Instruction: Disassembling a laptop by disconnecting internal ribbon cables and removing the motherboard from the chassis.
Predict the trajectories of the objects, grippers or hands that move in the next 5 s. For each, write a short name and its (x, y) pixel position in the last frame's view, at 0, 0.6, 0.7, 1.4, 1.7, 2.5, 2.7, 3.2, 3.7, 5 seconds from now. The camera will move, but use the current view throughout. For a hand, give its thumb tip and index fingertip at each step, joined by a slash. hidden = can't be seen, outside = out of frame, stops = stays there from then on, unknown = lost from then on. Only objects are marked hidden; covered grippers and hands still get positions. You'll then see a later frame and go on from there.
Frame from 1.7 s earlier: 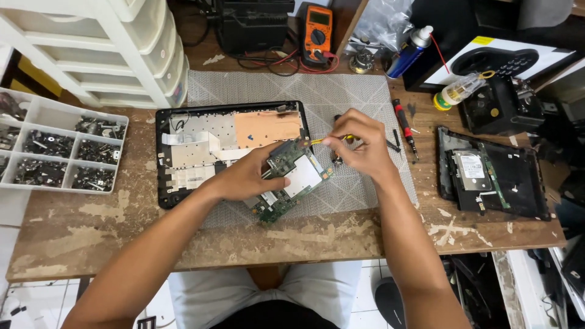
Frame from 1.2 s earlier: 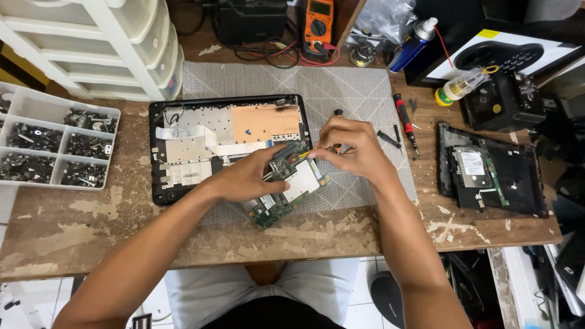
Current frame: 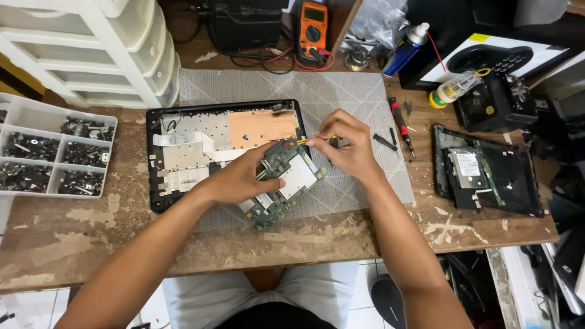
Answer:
green laptop motherboard: (283, 183) (284, 183) (285, 184) (270, 152) (268, 147) (285, 160) (282, 156) (282, 158) (283, 156) (277, 151)
small yellow-handled brush: (316, 140) (319, 139) (315, 138) (321, 129) (326, 126) (321, 130) (332, 126) (315, 132) (346, 120) (337, 123)
left hand: (282, 177)/(293, 145) (283, 181)/(295, 147) (282, 183)/(295, 151) (270, 154)/(268, 122) (262, 147)/(258, 118) (283, 162)/(282, 134) (278, 157)/(278, 134) (280, 163)/(278, 136) (282, 160)/(279, 133) (278, 153)/(269, 126)
right hand: (307, 138)/(319, 140) (309, 136)/(321, 139) (308, 133)/(321, 139) (315, 125)/(325, 129) (318, 122)/(329, 125) (317, 124)/(324, 132) (327, 118)/(335, 127) (309, 127)/(319, 137) (345, 112)/(343, 122) (331, 118)/(344, 126)

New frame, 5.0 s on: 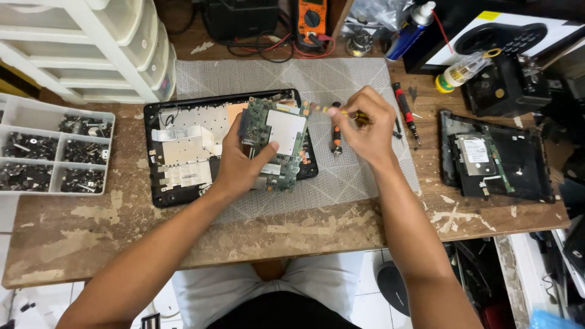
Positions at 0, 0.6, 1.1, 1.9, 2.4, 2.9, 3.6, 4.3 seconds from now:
green laptop motherboard: (275, 143) (266, 136) (264, 125) (263, 128) (263, 129) (258, 125) (260, 132) (253, 124)
small yellow-handled brush: (337, 111) (311, 132) (310, 125) (301, 136) (300, 135) (302, 138) (298, 139) (322, 128)
left hand: (276, 145)/(266, 117) (271, 138)/(253, 110) (265, 130)/(245, 105) unknown
right hand: (330, 107)/(344, 115) (304, 130)/(315, 140) (310, 125)/(308, 126) (300, 133)/(297, 135) (296, 131)/(300, 139) (297, 134)/(297, 138) (291, 134)/(296, 144) (318, 124)/(316, 124)

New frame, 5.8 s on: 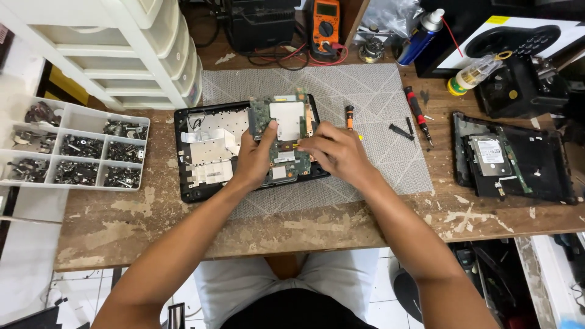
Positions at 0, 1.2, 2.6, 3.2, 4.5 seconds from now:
green laptop motherboard: (282, 135) (279, 128) (267, 109) (267, 108) (283, 116)
left hand: (274, 120)/(279, 138) (263, 119)/(273, 125) (273, 133)/(270, 132) (276, 129)/(272, 126) (277, 130)/(268, 106)
right hand: (304, 144)/(299, 147) (297, 154)/(297, 158) (313, 133)/(309, 136) (313, 136)/(311, 138) (315, 141)/(318, 144)

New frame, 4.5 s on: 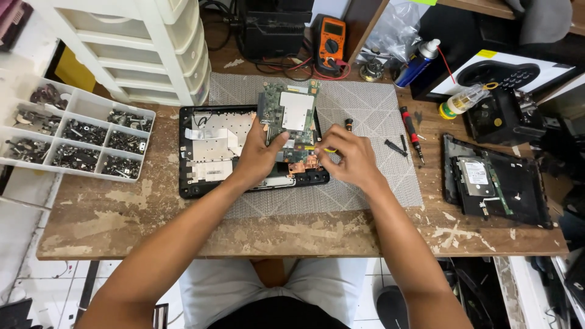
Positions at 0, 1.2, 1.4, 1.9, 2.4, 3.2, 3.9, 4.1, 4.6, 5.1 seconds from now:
green laptop motherboard: (288, 122) (286, 128) (289, 128) (297, 132) (297, 133) (294, 131) (292, 128) (293, 131) (295, 132) (304, 138)
small yellow-handled brush: (322, 149) (321, 144) (317, 146) (319, 149) (315, 148) (324, 141) (325, 141) (322, 145) (321, 149) (332, 143)
left hand: (282, 135)/(275, 111) (282, 150)/(272, 118) (289, 158)/(283, 123) (292, 157)/(288, 124) (294, 159)/(288, 124) (291, 151)/(284, 119) (291, 147)/(274, 116) (289, 155)/(284, 120) (291, 156)/(285, 133) (287, 165)/(290, 130)
right hand: (317, 149)/(319, 152) (317, 143)/(314, 142) (315, 145)/(313, 145) (316, 149)/(312, 148) (312, 148)/(307, 147) (318, 138)/(318, 136) (319, 137)/(320, 137) (317, 143)/(319, 142) (318, 148)/(318, 150) (327, 138)/(325, 137)

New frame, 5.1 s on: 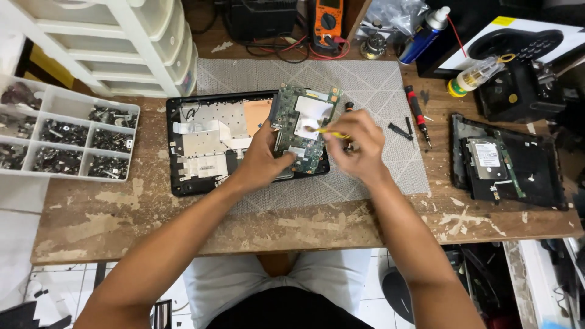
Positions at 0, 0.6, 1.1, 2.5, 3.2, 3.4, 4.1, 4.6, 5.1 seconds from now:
green laptop motherboard: (302, 128) (289, 109) (301, 129) (300, 125) (303, 127) (305, 126) (307, 126) (309, 122) (299, 107)
small yellow-handled brush: (332, 133) (357, 122) (361, 124) (369, 118) (374, 115) (377, 114) (378, 112) (375, 113) (364, 118)
left hand: (284, 158)/(286, 120) (279, 127)/(290, 102) (275, 130)/(305, 123) (272, 123)/(277, 99) (275, 131)/(271, 92) (280, 138)/(276, 92) (295, 151)/(276, 90) (289, 146)/(282, 107) (262, 118)/(265, 142)
right hand: (326, 128)/(324, 127) (338, 117)/(338, 94) (352, 115)/(339, 94) (351, 107)/(343, 92) (358, 103)/(353, 91) (361, 102)/(355, 89) (361, 99)/(355, 88) (359, 100)/(351, 90) (350, 106)/(346, 116)

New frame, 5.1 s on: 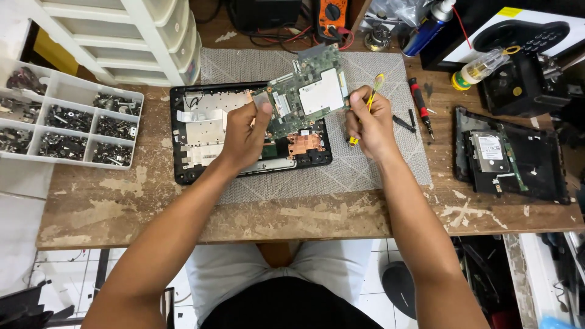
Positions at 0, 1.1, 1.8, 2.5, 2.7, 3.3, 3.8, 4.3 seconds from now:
green laptop motherboard: (303, 96) (295, 100) (290, 102) (292, 109) (295, 110) (300, 120) stops
small yellow-handled brush: (367, 107) (361, 111) (357, 111) (353, 99) (350, 102) (332, 107) (327, 113) (330, 114)
left hand: (266, 106)/(268, 130) (275, 120)/(267, 120) (273, 115)/(266, 114) (275, 118)/(271, 113) (279, 120)/(274, 112) (281, 125)/(282, 120) (288, 137)/(280, 120) (294, 138)/(282, 117)
right hand: (353, 95)/(349, 106) (342, 104)/(345, 112) (335, 110)/(338, 116) (359, 97)/(350, 90) (354, 102)/(350, 101) (337, 107)/(331, 106) (330, 115)/(323, 116) (334, 115)/(327, 116)

